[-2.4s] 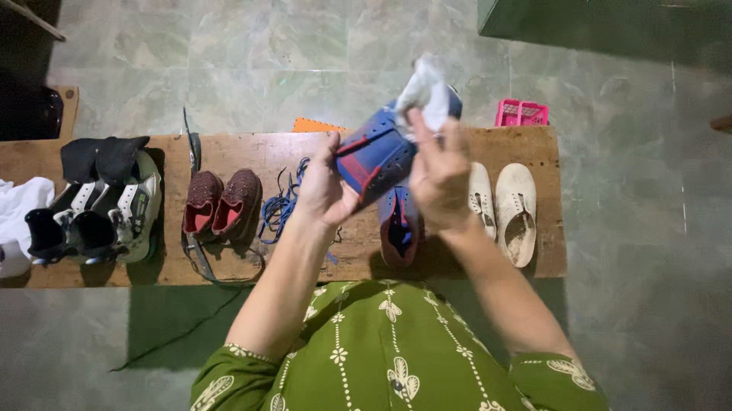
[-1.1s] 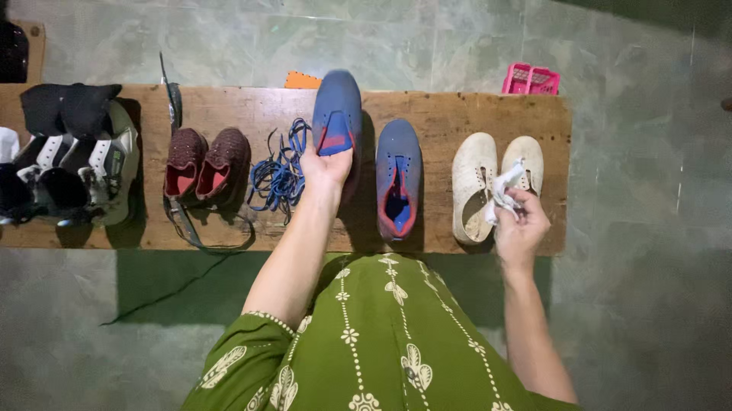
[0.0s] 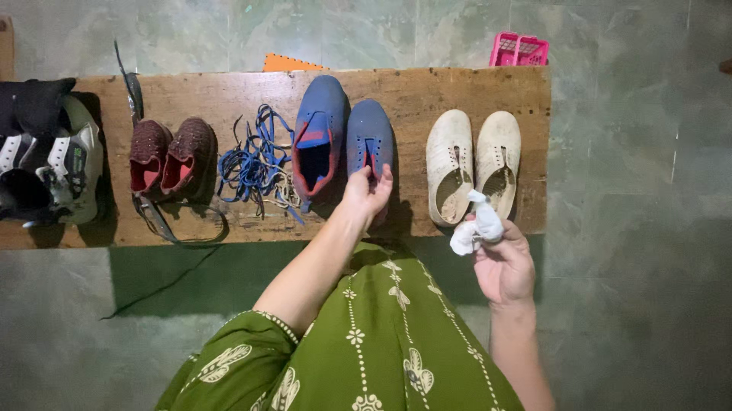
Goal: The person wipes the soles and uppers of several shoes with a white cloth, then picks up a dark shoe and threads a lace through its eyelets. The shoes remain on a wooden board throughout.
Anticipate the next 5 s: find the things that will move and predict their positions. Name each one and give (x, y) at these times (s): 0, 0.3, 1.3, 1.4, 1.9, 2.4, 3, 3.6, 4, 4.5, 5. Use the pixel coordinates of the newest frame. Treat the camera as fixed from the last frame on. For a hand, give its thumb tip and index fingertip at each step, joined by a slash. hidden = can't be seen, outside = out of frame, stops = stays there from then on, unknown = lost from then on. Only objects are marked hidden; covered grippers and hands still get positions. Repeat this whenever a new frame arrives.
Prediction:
blue and red sneaker: (369, 148) (371, 144) hidden hidden outside outside outside hidden (87, 181) (177, 162) hidden
crumpled white wiping cloth: (477, 226) (477, 233) (442, 95) (414, 117) (339, 103) (343, 164) (412, 126) (331, 197) (363, 152) (364, 174) (370, 36)
left hand: (368, 163)/(376, 161) (357, 153)/(366, 156) (314, 170)/(367, 153) (316, 170)/(353, 141) (323, 161)/(348, 142) (319, 155)/(343, 141) (296, 136)/(337, 130) (290, 133)/(335, 120) (296, 136)/(329, 122) (279, 134)/(305, 113) (296, 146)/(335, 135)
right hand: (495, 235)/(490, 217) (499, 232)/(492, 225) (463, 127)/(453, 92) (429, 142)/(412, 113) (358, 125)/(337, 107) (358, 189)/(339, 172) (428, 145)/(414, 128) (358, 202)/(341, 182) (389, 177)/(367, 157) (375, 188)/(355, 171) (414, 77)/(389, 56)

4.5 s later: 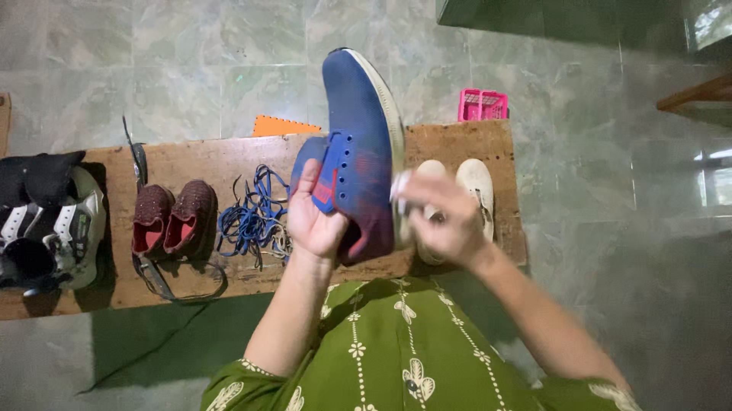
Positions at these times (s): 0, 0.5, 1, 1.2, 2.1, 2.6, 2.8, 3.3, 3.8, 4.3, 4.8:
blue and red sneaker: (361, 154) (386, 167) (384, 160) (368, 153) (401, 177) (380, 179) (370, 149) (350, 142) (353, 155) (363, 164) (365, 178)
crumpled white wiping cloth: (401, 188) (409, 73) (429, 152) (390, 218) (398, 175) (402, 154) (401, 187) (390, 209) (451, 219) (475, 224) (502, 213)
left hand: (310, 163)/(336, 143) (330, 171)/(367, 158) (329, 166)/(374, 157) (346, 171)/(370, 166) (424, 239)/(421, 220) (405, 213)/(414, 205) (328, 189)/(361, 165) (284, 162)/(315, 132) (318, 167)/(330, 156) (355, 173)/(364, 170) (371, 233)/(382, 227)
right hand: (410, 201)/(395, 186) (443, 104)/(428, 87) (437, 182)/(429, 161) (414, 230)/(397, 211) (353, 226)/(326, 214) (432, 186)/(403, 166) (437, 199)/(413, 188) (420, 228)/(394, 216) (462, 228)/(457, 218) (479, 231)/(476, 217) (508, 218)/(505, 204)

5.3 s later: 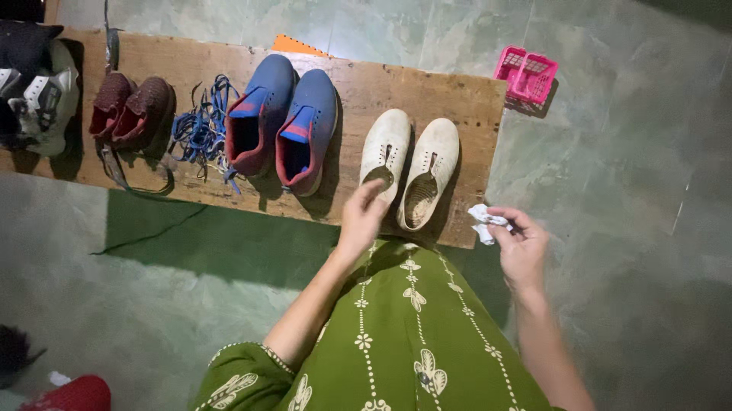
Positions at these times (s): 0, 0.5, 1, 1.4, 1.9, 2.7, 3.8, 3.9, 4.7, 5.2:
crumpled white wiping cloth: (486, 221) (439, 203) (353, 242) (334, 222) (360, 163) (377, 158) (409, 147) (338, 197) (495, 179) (458, 186)
cream canvas shoe: (384, 158) (373, 190) (376, 199) (358, 191) (349, 196) (366, 174) (385, 176) (388, 166) (364, 130) (366, 151)
left hand: (383, 199)/(379, 182) (355, 190)/(357, 196) (316, 250)/(320, 251) (290, 235)/(298, 238) (288, 219)/(297, 220) (308, 188)/(316, 194) (349, 193)/(360, 171) (349, 194)/(360, 172) (384, 185)/(372, 179) (414, 198)/(400, 192)
right hand: (492, 223)/(492, 208) (449, 214)/(446, 200) (375, 254)/(359, 246) (376, 236)/(352, 232) (391, 181)/(370, 163) (394, 186)/(366, 169) (428, 172)/(424, 150) (369, 214)/(350, 207) (497, 184)/(499, 169) (464, 194)/(468, 181)

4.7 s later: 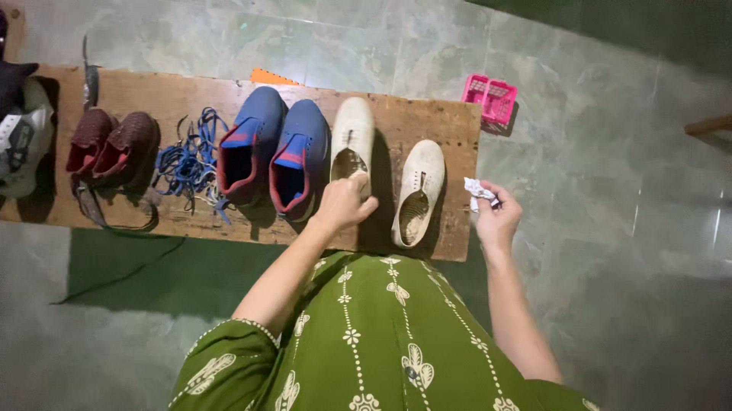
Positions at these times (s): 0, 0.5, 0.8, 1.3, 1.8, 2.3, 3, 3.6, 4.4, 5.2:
crumpled white wiping cloth: (478, 193) (444, 199) (425, 204) (396, 211) (448, 181) (412, 175) (425, 163) (426, 216) (397, 214) (308, 178)
cream canvas shoe: (351, 146) (352, 161) stops
cream canvas shoe: (419, 193) (419, 193) (425, 180) (406, 179) (404, 185) (400, 180) (402, 181) (399, 184) (366, 166) (366, 166)
left hand: (372, 199)/(360, 194) (401, 212)/(388, 207) (395, 217)/(385, 222) (389, 218)/(384, 225) (400, 210)/(403, 214) (408, 193)/(415, 202) (406, 213)/(410, 199) (396, 206)/(408, 195) (285, 249)/(300, 241) (111, 233)/(125, 225)
right hand: (480, 197)/(481, 183) (449, 207)/(453, 195) (409, 211)/(408, 204) (409, 214)/(401, 209) (456, 186)/(455, 174) (419, 170)/(409, 161) (435, 164)/(426, 153) (430, 213)/(429, 203) (409, 205)/(410, 193) (199, 197)/(203, 188)

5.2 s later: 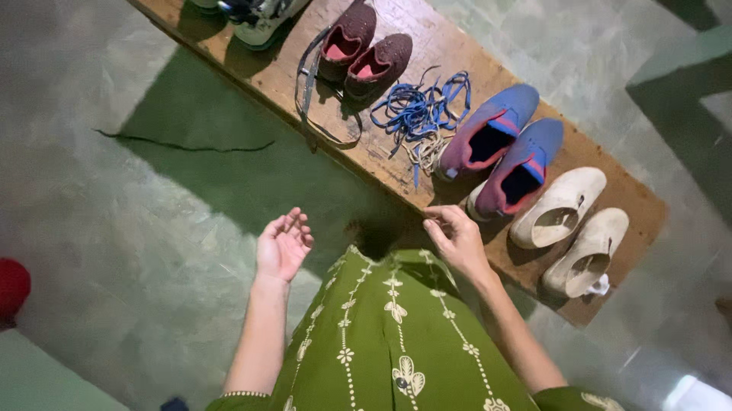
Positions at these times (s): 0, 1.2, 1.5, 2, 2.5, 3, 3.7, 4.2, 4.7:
small maroon knit shoe: (379, 66) (379, 66) (379, 66) (379, 66) (379, 66) (379, 66) (391, 142) (363, 115) (283, 141)
thin dark shoelace: hidden (408, 133) (422, 155) (461, 163) (483, 197) (423, 164) (415, 157) (387, 160) (326, 166)
left hand: (284, 218)/(299, 213) (267, 148)/(286, 148) (271, 145)/(290, 145) (297, 128)/(312, 128) (327, 136)/(339, 132) (308, 161)/(327, 136) (244, 184)/(279, 174) (309, 151)/(320, 100) (247, 118)/(317, 98)
right hand: (428, 225)/(427, 214) (401, 138)/(412, 141) (425, 152)/(429, 155) (514, 177)/(511, 176) (589, 196)/(588, 183) (447, 160)/(441, 147) (394, 156)/(405, 161) (381, 148)/(390, 139) (330, 171)/(340, 152)

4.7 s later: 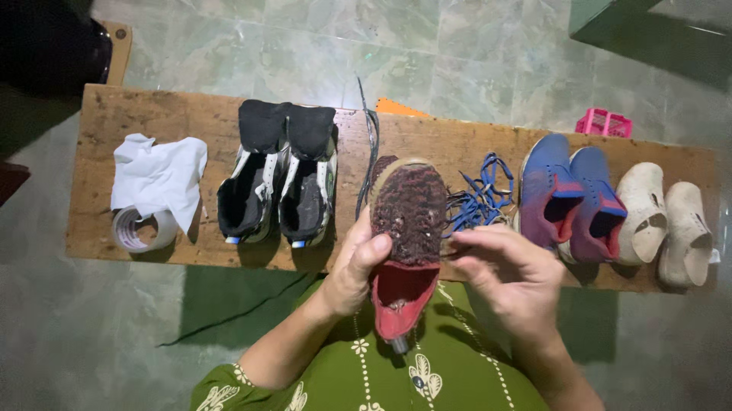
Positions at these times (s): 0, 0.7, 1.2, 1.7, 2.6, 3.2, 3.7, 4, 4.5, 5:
small maroon knit shoe: (406, 245) (409, 263) (433, 222) (406, 239) (398, 212) (388, 213) (387, 206) (394, 204) (388, 201) (374, 215)
thin dark shoelace: (451, 253) (454, 190) (446, 192) (440, 194) (441, 225) (441, 247) (443, 247) (428, 242) (416, 260) (433, 249)
left hand: (385, 241)/(412, 187) (390, 243)/(435, 213) (358, 247)/(369, 226) (391, 251)/(401, 243) (383, 246)/(395, 224) (370, 253)/(387, 222) (373, 269)/(388, 221) (384, 276)/(393, 223) (395, 255)/(405, 224) (410, 248)/(422, 248)
right hand: (457, 257)/(461, 235) (463, 230)/(463, 202) (467, 219)/(473, 213) (434, 236)/(448, 230) (513, 220)/(515, 211) (450, 249)/(460, 238) (438, 242)/(445, 233) (439, 236)/(446, 232) (442, 234)/(450, 231) (436, 247)/(439, 240)

